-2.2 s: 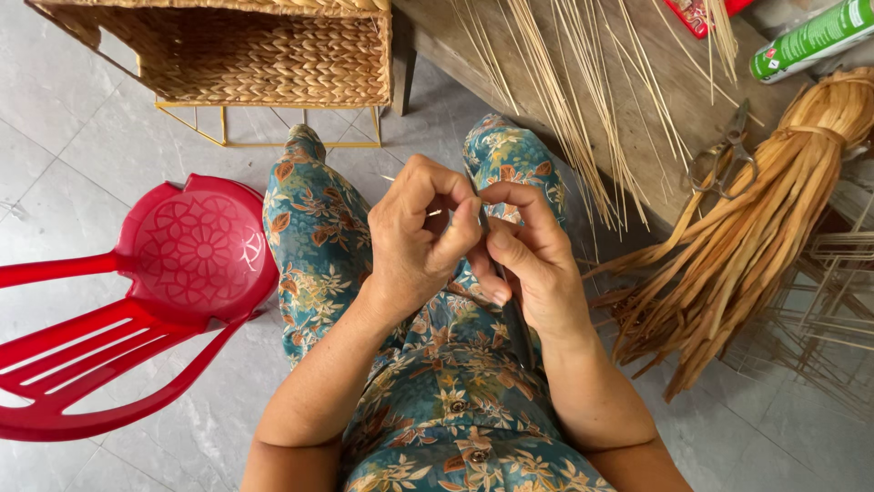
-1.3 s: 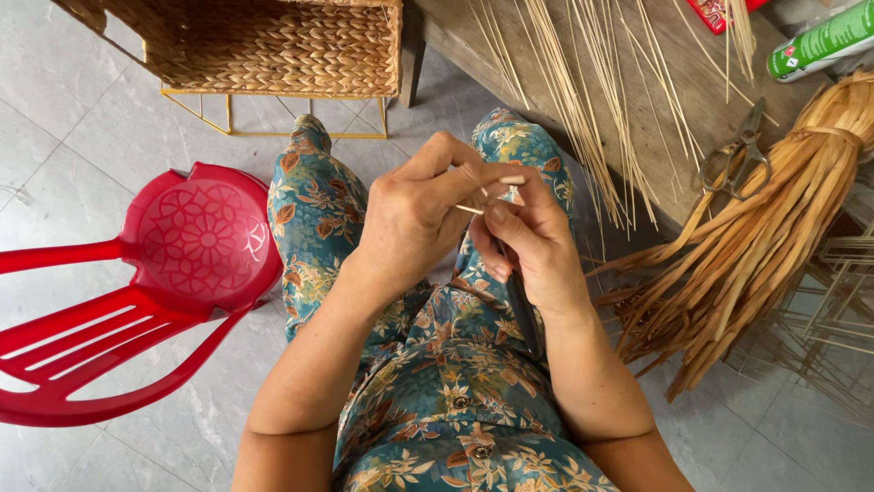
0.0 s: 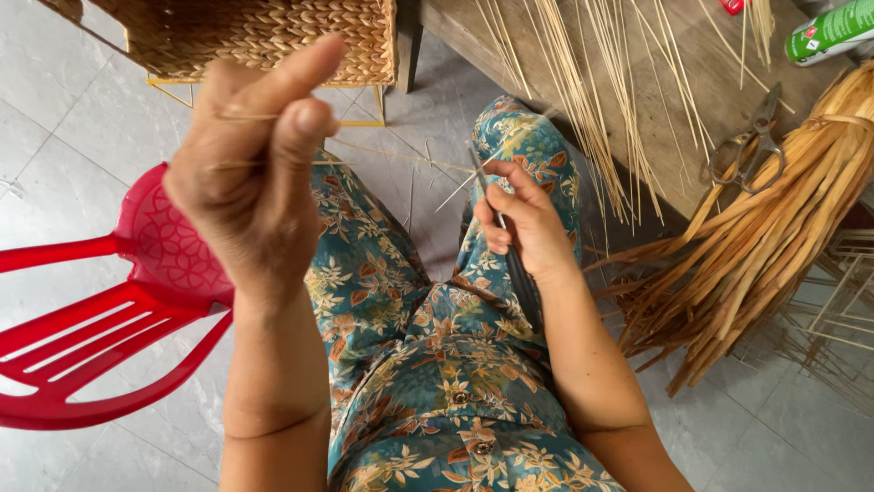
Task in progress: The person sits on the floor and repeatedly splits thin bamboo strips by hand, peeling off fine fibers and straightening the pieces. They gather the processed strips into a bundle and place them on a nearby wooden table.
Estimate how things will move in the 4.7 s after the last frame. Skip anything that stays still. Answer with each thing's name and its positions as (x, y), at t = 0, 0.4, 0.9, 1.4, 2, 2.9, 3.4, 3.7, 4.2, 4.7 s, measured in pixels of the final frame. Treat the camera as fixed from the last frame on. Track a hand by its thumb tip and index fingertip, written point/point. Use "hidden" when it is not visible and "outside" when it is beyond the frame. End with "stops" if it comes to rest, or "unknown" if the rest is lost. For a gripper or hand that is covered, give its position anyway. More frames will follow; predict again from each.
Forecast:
black-handled knife: (505, 232) (619, 224) (605, 251) (578, 253) (526, 267) (564, 246) (548, 259) (597, 243) (637, 235) (635, 265)
thin bamboo strip: (455, 184) (703, 129) (680, 142) (636, 143) (630, 160) (601, 196) (581, 209) (576, 230) (548, 262) (436, 128)
thin bamboo strip: (341, 144) (290, 173) hidden hidden (419, 244) (395, 267) (417, 260) (406, 263) (394, 268) (410, 264)
left hand: (325, 107)/(317, 84) (90, 100)/(147, 85) (436, 152)/(409, 89) (513, 243)/(526, 244) (497, 261)/(500, 259) (467, 305)/(474, 298) (499, 282)/(502, 282) (480, 299)/(482, 299) (455, 319)/(458, 320) (417, 239)/(419, 226)
right hand: (495, 189)/(484, 171) (649, 168)/(634, 160) (623, 204)/(596, 176) (581, 245)/(563, 190) (518, 275)/(516, 236) (555, 244)/(554, 223) (537, 259)/(537, 236) (583, 235)/(585, 220) (637, 218)/(635, 204) (632, 245)/(629, 214)

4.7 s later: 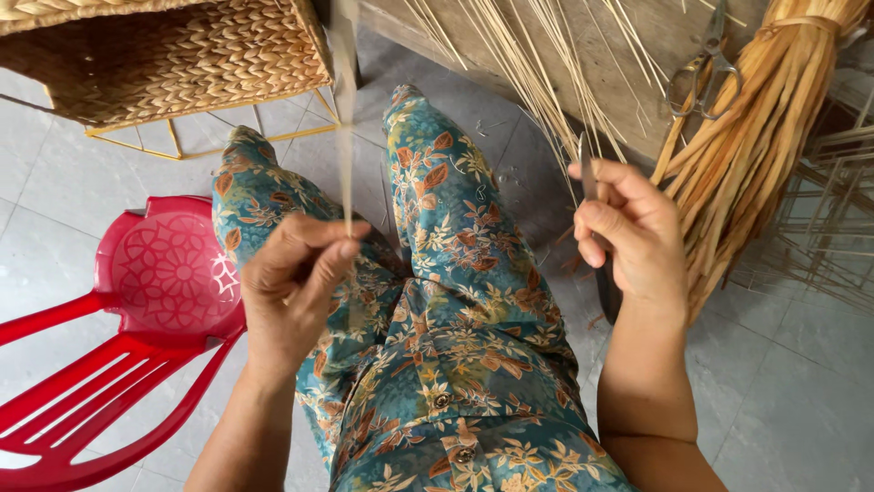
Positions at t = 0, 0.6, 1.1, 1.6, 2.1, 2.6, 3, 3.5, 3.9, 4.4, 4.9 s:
black-handled knife: (597, 225) (491, 239) (520, 227) (483, 247) (512, 222) (555, 213) (607, 199) (668, 178) (669, 150) hidden hidden
thin bamboo strip: (347, 123) (341, 204) (518, 170) (549, 155) (534, 181) (528, 203) (508, 225) (523, 227) (526, 162) (536, 202) (631, 60)
thin bamboo strip: (354, 270) (369, 262) (338, 270) (331, 260) (328, 265) (325, 267) (323, 264) (325, 253) (330, 226) (347, 225) (320, 231)
left hand: (353, 243)/(353, 229) (358, 210)/(369, 198) (409, 227)/(411, 195) (430, 254)/(436, 243) (415, 273)/(432, 261) (410, 282)/(424, 271) (402, 291)/(410, 278) (391, 293)/(399, 282) (378, 255)/(383, 238) (441, 232)/(444, 221) (349, 205)/(332, 167)
right hand: (589, 205)/(582, 172) (486, 231)/(460, 187) (505, 216)/(495, 171) (469, 251)/(466, 215) (503, 227)/(503, 206) (543, 205)/(541, 187) (598, 182)/(597, 166) (672, 163)/(664, 151) (648, 157)/(677, 107) (652, 205)/(667, 174) (654, 146)/(658, 139)

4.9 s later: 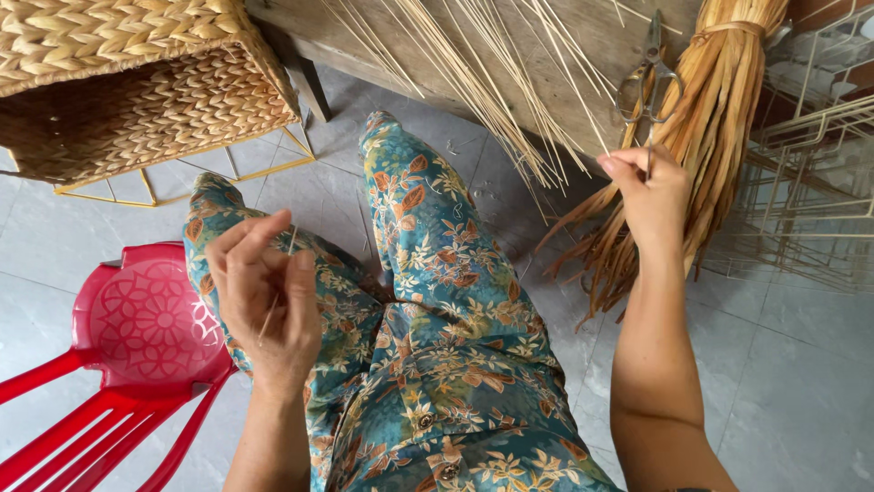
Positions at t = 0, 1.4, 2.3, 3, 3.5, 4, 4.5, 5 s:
black-handled knife: hidden (476, 225) (426, 272) (450, 252) (511, 227) (583, 212) (499, 276) (446, 261)
thin bamboo strip: (280, 280) (461, 133) (466, 136) (466, 172) (465, 225) (477, 269) (236, 207) (411, 219)
left hand: (308, 251)/(286, 219) (416, 260)/(422, 245) (388, 273)/(395, 262) (378, 306)/(386, 296) (364, 335)/(373, 324) (341, 364)/(352, 352) (259, 252)/(259, 237) (354, 250)/(367, 228)
right hand: (606, 162)/(609, 155) (437, 205)/(422, 214) (410, 271)/(399, 240) (438, 245)/(431, 225) (497, 201)/(492, 192) (588, 167)/(584, 162) (486, 253)/(468, 245) (440, 243)/(414, 201)

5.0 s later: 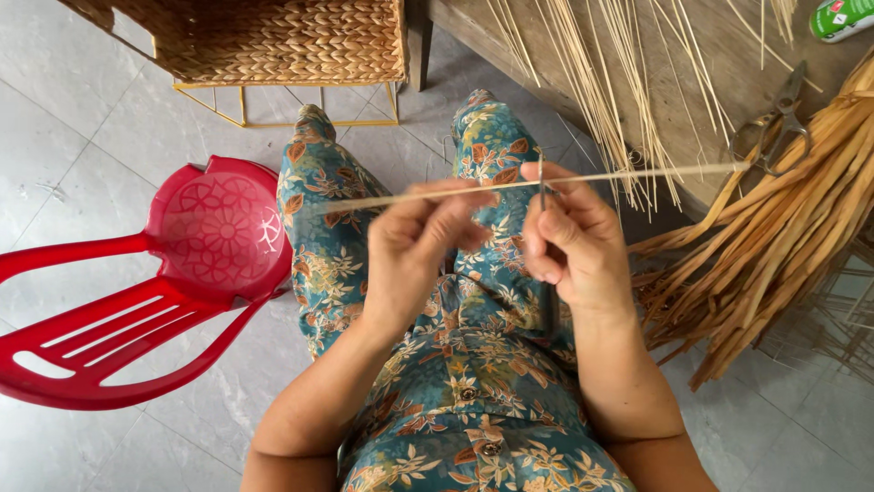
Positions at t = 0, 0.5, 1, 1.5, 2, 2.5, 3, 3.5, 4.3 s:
black-handled knife: (546, 235) (565, 227) (529, 243) (588, 227) (659, 229) (632, 238) (599, 237) (666, 247) (617, 281)
thin bamboo strip: (526, 184) (644, 129) (637, 139) (595, 188) (539, 245) (562, 195) (523, 217) (526, 193) (615, 191)
left hand: (465, 200)/(479, 184) (455, 234)/(463, 223) (463, 256)/(468, 248) (436, 283)/(442, 273) (400, 301)/(409, 294) (405, 277)/(417, 270) (495, 244)/(507, 208) (606, 176)/(636, 158) (564, 214)/(622, 167)
right hand: (549, 215)/(528, 169) (563, 208)/(546, 161) (516, 231)/(515, 209) (587, 206)/(579, 199) (675, 197)/(664, 193) (638, 229)/(637, 162) (595, 224)/(585, 168) (704, 221)/(709, 141) (661, 257)/(639, 178)

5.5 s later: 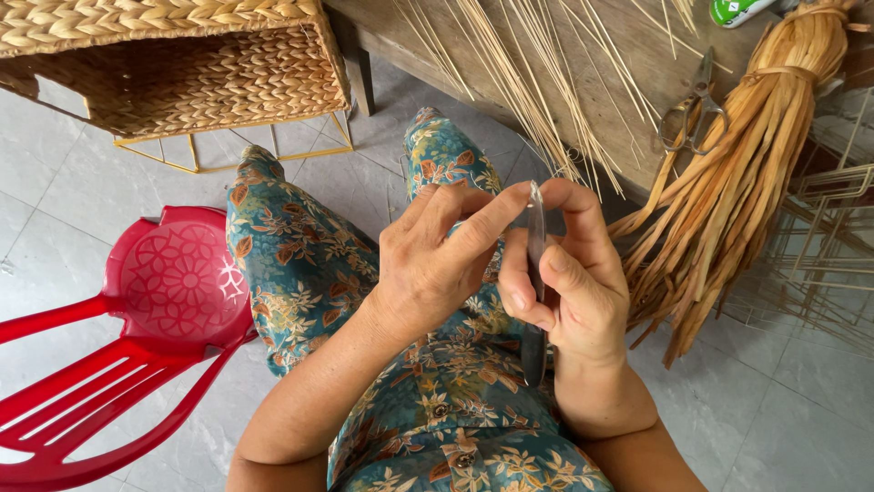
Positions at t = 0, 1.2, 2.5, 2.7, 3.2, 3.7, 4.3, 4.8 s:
black-handled knife: (535, 283) (464, 283) (622, 189) (665, 201) (676, 203) (514, 199) (509, 75) (585, 66)
thin bamboo strip: (529, 204) (382, 172) (588, 124) (599, 98) (591, 108) hidden hidden hidden
left hand: (490, 223)/(522, 185) (341, 142)/(331, 143) (178, 92)/(187, 84) (275, 99)/(276, 91) (298, 95)/(297, 90) (449, 194)/(456, 177) (408, 133)/(409, 116) (413, 109)/(414, 99)
right hand: (564, 253)/(540, 191) (426, 226)/(415, 210) (601, 177)/(599, 192) (613, 162)/(618, 179) (611, 167)/(625, 178) (487, 158)/(471, 169) (476, 77)/(479, 88) (500, 44)/(506, 51)

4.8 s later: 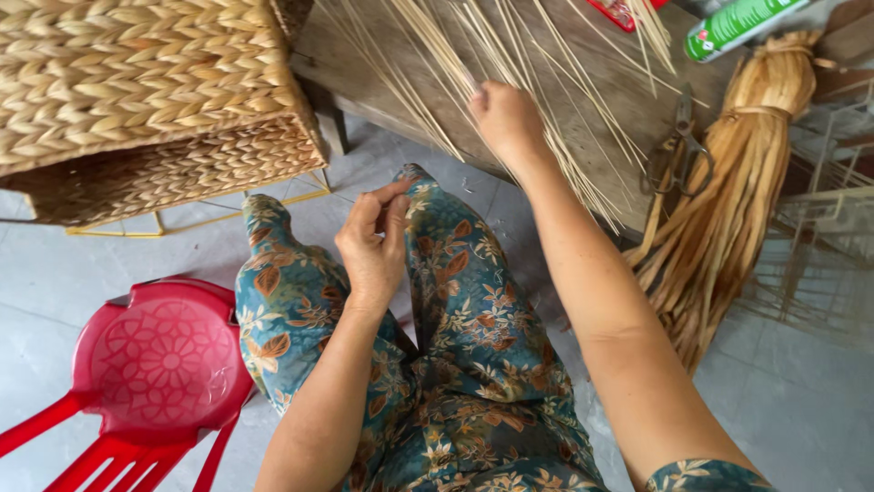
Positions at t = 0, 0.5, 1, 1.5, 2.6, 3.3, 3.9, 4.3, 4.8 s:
black-handled knife: (568, 121) (617, 100) (604, 92) (646, 88) (755, 130) (475, 105) (629, 90) (637, 106) (677, 121)
pale bamboo stick: hidden hidden (576, 86) (621, 108) (729, 66) (409, 74) (412, 87) hidden hidden
pale bamboo stick: hidden hidden hidden hidden hidden (595, 73) (595, 73) (607, 93) (633, 117)
right hand: (478, 97)/(485, 102) (600, 99)/(600, 93) (595, 90)/(603, 86) (614, 95)/(614, 81) (745, 45)/(743, 46) (421, 87)/(425, 78) (610, 79)/(612, 83) (618, 106)/(623, 105) (630, 125)/(631, 125)

